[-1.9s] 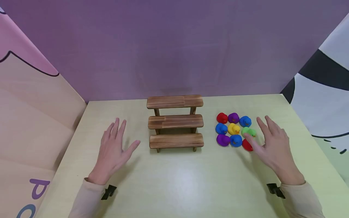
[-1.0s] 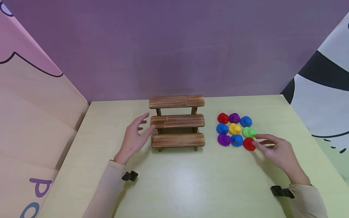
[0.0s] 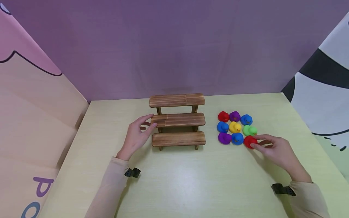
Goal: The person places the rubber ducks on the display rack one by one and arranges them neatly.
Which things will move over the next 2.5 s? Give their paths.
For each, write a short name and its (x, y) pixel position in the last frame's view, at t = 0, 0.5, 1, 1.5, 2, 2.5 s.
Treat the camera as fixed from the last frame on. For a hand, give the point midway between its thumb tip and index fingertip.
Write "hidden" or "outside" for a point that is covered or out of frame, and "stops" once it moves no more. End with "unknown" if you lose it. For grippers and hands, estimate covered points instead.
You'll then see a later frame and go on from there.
red rubber duck: (250, 142) (249, 138) (246, 130) (236, 122) (229, 118) (217, 111)
right hand: (256, 140) (256, 137) (253, 129) (244, 121) (235, 117) (225, 111)

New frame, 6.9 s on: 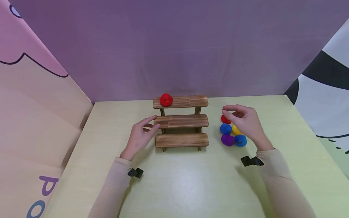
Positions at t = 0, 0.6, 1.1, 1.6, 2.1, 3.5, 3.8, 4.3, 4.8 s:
green rubber duck: hidden hidden (253, 134) (253, 134) (252, 133) (251, 131) (250, 128) (247, 123) (243, 119)
right hand: (228, 110) (242, 120) (258, 123) (260, 128) (259, 130) (257, 127) (256, 124) (255, 119) (250, 115)

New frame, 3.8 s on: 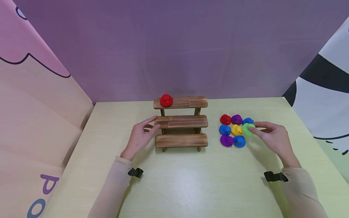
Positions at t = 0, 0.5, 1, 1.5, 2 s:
green rubber duck: (249, 129) (246, 124) (242, 120) (235, 115) (225, 109)
right hand: (254, 125) (253, 120) (249, 116) (242, 112) (231, 106)

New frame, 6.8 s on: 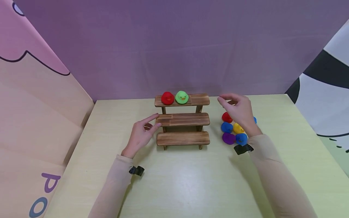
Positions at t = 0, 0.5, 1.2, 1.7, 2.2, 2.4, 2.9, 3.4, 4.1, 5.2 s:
blue rubber duck: (254, 121) (254, 121) (254, 121) (250, 121) (251, 121) (251, 121) (252, 117) (246, 112) (234, 103) (208, 96)
right hand: (224, 98) (243, 106) (257, 115) (255, 118) (256, 118) (256, 118) (257, 114) (252, 109) (241, 101) (215, 94)

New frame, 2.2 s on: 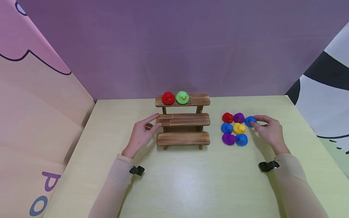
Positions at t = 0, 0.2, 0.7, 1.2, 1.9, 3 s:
blue rubber duck: (251, 122) (251, 122) (252, 118) (246, 112) (234, 104) (208, 96)
right hand: (256, 119) (256, 118) (257, 115) (253, 110) (241, 101) (215, 94)

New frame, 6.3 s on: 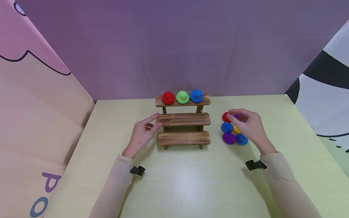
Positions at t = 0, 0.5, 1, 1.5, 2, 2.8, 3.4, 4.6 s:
blue rubber duck: (242, 139) (242, 139) (242, 139) (242, 139) (242, 140) (242, 139) (243, 136) (232, 128)
right hand: (232, 114) (242, 126) (247, 133) (245, 135) (245, 136) (246, 135) (248, 131) (237, 124)

